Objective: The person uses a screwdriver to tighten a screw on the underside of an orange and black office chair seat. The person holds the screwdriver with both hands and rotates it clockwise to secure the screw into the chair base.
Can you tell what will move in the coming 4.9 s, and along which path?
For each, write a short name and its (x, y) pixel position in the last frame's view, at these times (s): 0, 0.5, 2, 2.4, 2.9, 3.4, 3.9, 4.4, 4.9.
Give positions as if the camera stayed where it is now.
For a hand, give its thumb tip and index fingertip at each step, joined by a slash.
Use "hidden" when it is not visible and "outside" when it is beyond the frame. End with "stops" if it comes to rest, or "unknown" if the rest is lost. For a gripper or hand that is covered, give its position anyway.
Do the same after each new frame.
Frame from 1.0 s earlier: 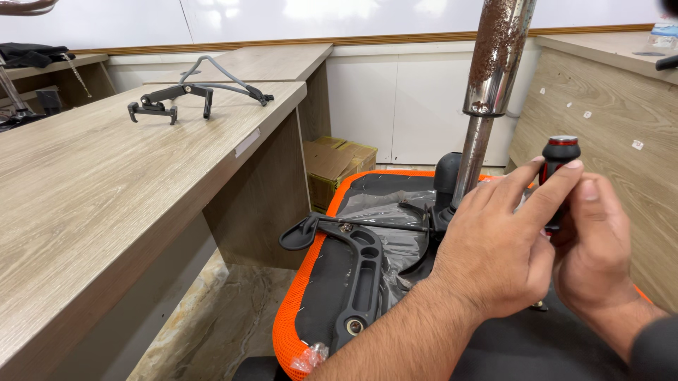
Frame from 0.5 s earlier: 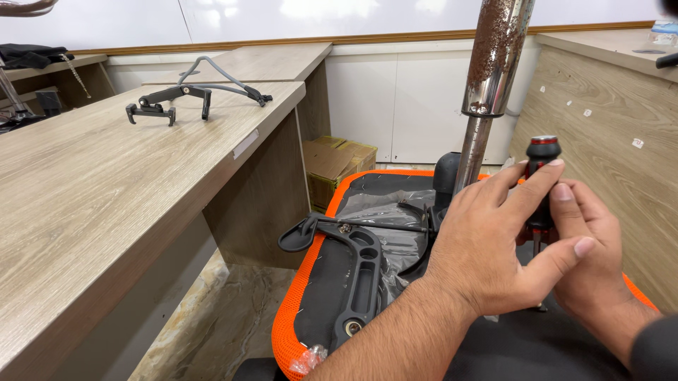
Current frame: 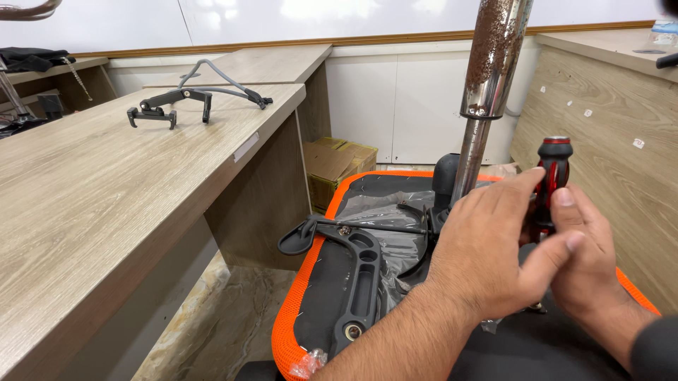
red and black screwdriver: (546, 212) (530, 195) (523, 201) (534, 215) (545, 216) (548, 201) (545, 207) (537, 219) (537, 218)
left hand: (575, 243)/(536, 176) (540, 203)/(513, 174) (530, 233)/(509, 212) (539, 239)/(521, 228) (540, 280)/(538, 267) (547, 284)/(537, 272) (547, 288)/(536, 277) (548, 288)/(526, 273) (552, 279)/(533, 268)
right hand: (560, 195)/(534, 197) (532, 209)/(520, 195) (530, 212)/(533, 204) (549, 198)/(519, 197) (554, 196)/(526, 195) (539, 198)/(527, 198) (547, 195)/(524, 201) (540, 195)/(538, 192) (545, 189)/(539, 193)

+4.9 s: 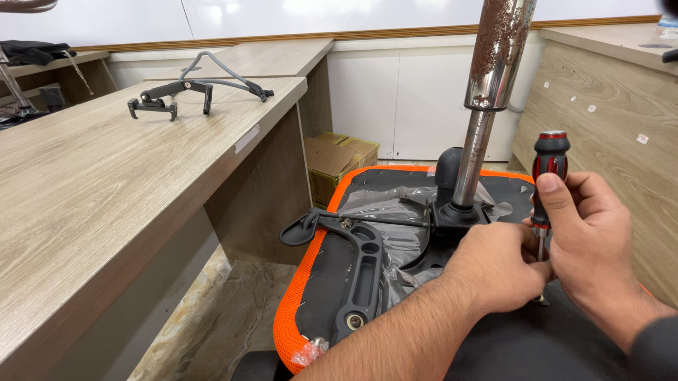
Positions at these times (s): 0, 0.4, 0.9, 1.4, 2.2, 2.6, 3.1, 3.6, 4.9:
left hand: (556, 272)/(536, 261) (556, 275)/(539, 269) (558, 278)/(537, 269) (558, 281)/(546, 272) (549, 307)/(539, 277) (545, 306)/(538, 277) stops
right hand: (550, 181)/(543, 186) (551, 179)/(527, 190) (555, 180)/(526, 192) (593, 144)/(535, 167) (524, 115)/(540, 153) (524, 118)/(536, 153) (520, 132)/(554, 160) (511, 132)/(533, 163) (522, 133)/(549, 161)

